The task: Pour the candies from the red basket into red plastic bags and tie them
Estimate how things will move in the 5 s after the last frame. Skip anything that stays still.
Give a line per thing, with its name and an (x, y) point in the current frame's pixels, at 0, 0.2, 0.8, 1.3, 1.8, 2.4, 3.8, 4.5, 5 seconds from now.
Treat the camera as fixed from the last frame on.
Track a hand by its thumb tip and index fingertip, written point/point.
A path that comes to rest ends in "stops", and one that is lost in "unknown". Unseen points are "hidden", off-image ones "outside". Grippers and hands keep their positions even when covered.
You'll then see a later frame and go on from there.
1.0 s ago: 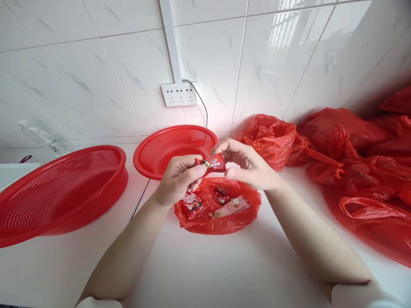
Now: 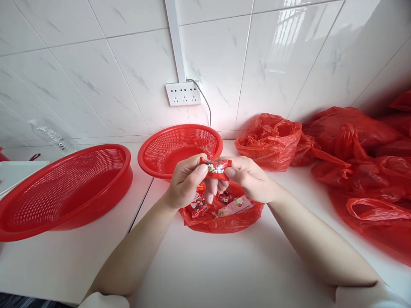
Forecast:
red candy with white cartoon print: (215, 168) (214, 169) (218, 169) (214, 156) (220, 155) (219, 162) (218, 153) (222, 163) (211, 162)
left hand: (206, 166)/(208, 185) (207, 165)/(209, 183) (208, 164)/(209, 186) (202, 151)/(209, 171) (207, 147)/(215, 160) (213, 158)/(213, 176) (215, 154)/(219, 161) (222, 166)/(219, 169) (220, 168)/(213, 165)
right hand: (221, 172)/(221, 195) (219, 172)/(218, 196) (222, 168)/(222, 191) (226, 170)/(220, 160) (222, 160)/(219, 154) (219, 166)/(219, 158) (225, 150)/(228, 152) (223, 170)/(220, 164) (223, 174)/(208, 168)

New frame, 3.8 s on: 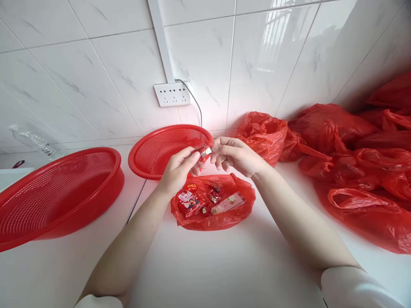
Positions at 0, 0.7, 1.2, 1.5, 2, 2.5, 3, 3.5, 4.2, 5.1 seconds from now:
red candy with white cartoon print: (205, 153) (208, 162) (198, 162) (194, 160) (196, 158) (198, 167) hidden hidden hidden hidden
dark red wrapped candy: (215, 195) (215, 195) (215, 195) (215, 195) (215, 195) (215, 195) (215, 195) (204, 176) (188, 148) (205, 172)
left hand: (202, 154)/(206, 160) (207, 166)/(205, 168) (206, 168)/(200, 165) (195, 161)/(196, 159) (194, 163)/(199, 156) (196, 171)/(200, 168) (197, 198)/(186, 202) (199, 195)/(191, 199) (193, 152)/(193, 147) (204, 183)/(200, 182)
right hand: (211, 149)/(215, 152) (209, 169)/(206, 163) (210, 173)/(194, 168) (201, 166)/(197, 154) (204, 164)/(198, 150) (209, 174)/(203, 164) (217, 184)/(218, 192) (219, 193)/(217, 187) (199, 160)/(201, 148) (202, 172)/(213, 183)

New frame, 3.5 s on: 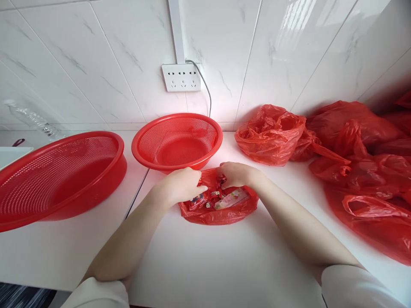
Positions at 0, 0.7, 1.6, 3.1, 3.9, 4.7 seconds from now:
dark red wrapped candy: (214, 173) (200, 139) (217, 167) (218, 155) hidden (227, 189)
left hand: (205, 190)/(197, 193) (206, 144)/(205, 138) (217, 179)/(211, 177) (213, 151)/(216, 154) (212, 169)/(213, 168) (211, 167)/(203, 174)
right hand: (224, 188)/(222, 182) (213, 154)/(214, 141) (216, 167)/(225, 180) (214, 160)/(206, 142) (218, 196)/(215, 197) (218, 166)/(211, 159)

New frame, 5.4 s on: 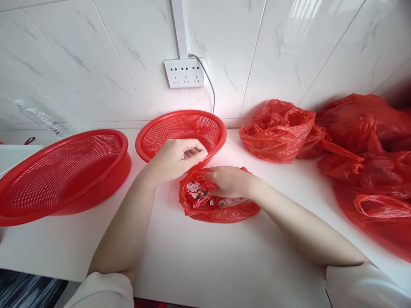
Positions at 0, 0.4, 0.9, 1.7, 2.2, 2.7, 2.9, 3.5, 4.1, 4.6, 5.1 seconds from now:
large red cartoon snack packet: (197, 193) (194, 186) (208, 148) (218, 134) (209, 131) (234, 122) (218, 125) (216, 143) (225, 157) (221, 163) (212, 171)
left hand: (207, 155)/(206, 160) (203, 159)/(205, 163) (215, 157)/(192, 168) (223, 163)/(209, 172) (223, 154)/(214, 166) (197, 127)/(212, 143) (212, 141)/(215, 137) (210, 151)/(209, 140) (219, 158)/(215, 162) (217, 153)/(217, 153) (219, 156)/(212, 168)
right hand: (211, 193)/(212, 190) (205, 183)/(201, 190) (230, 136)/(223, 148) (223, 163)/(227, 176) (219, 167)/(222, 172) (256, 131)/(246, 130) (241, 135)/(230, 128) (223, 146)/(223, 148) (225, 153)/(226, 159) (222, 157)/(231, 165) (215, 169)/(219, 171)

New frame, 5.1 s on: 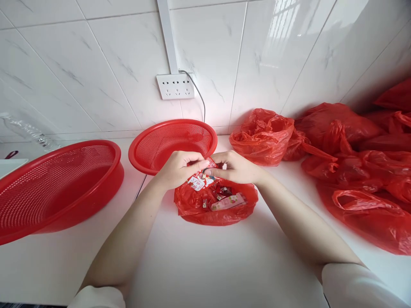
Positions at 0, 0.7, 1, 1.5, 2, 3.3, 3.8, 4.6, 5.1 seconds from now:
dark red wrapped candy: (225, 192) hidden hidden hidden (227, 161) (241, 152) hidden hidden (191, 174)
small red wrapped candy: (205, 203) (205, 203) (205, 203) hidden hidden (259, 175) (229, 184) (187, 196) (187, 196)
large red cartoon snack packet: (202, 175) (214, 178) (179, 167) (171, 161) (173, 165) (174, 165) (178, 168) (177, 168) (180, 172)
left hand: (210, 163)/(204, 174) (212, 180)/(210, 186) (177, 171)/(180, 178) (174, 168)/(172, 171) (176, 172)/(172, 173) (176, 167)/(174, 169) (179, 172)/(177, 175) (179, 171)/(178, 176) (181, 176)/(178, 183)
right hand: (207, 174)/(211, 176) (223, 174)/(224, 165) (228, 179)/(224, 181) (207, 204)/(202, 191) (240, 166)/(229, 163) (258, 160)/(238, 156) (222, 172)/(214, 173) (220, 183)/(213, 182) (220, 183)/(212, 180)

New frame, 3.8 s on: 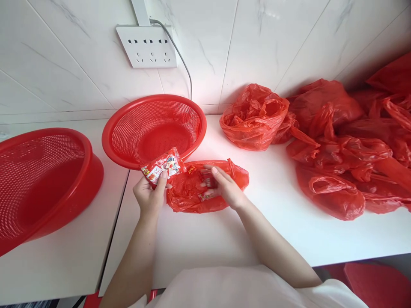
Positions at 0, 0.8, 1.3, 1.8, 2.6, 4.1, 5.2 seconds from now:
red candy with gold lettering: (191, 169) (191, 169) (191, 169) (191, 169) hidden hidden (200, 171)
small red wrapped candy: (221, 182) (178, 196) (178, 196) hidden hidden hidden hidden
large red cartoon snack packet: (164, 167) (163, 167) (167, 170) (153, 163) (161, 166) (166, 166) (159, 168)
left hand: (166, 172)/(165, 175) (166, 172)/(165, 176) (169, 175)/(167, 182) (151, 170)/(157, 171) (171, 176)/(169, 179) (174, 177)/(176, 189) (173, 180)/(173, 188)
right hand: (213, 168)/(203, 167) (210, 177)/(204, 177) (210, 180)/(202, 175) (211, 180)/(211, 171) (208, 184)/(199, 168) (197, 177)/(188, 176) (202, 176)/(199, 168)

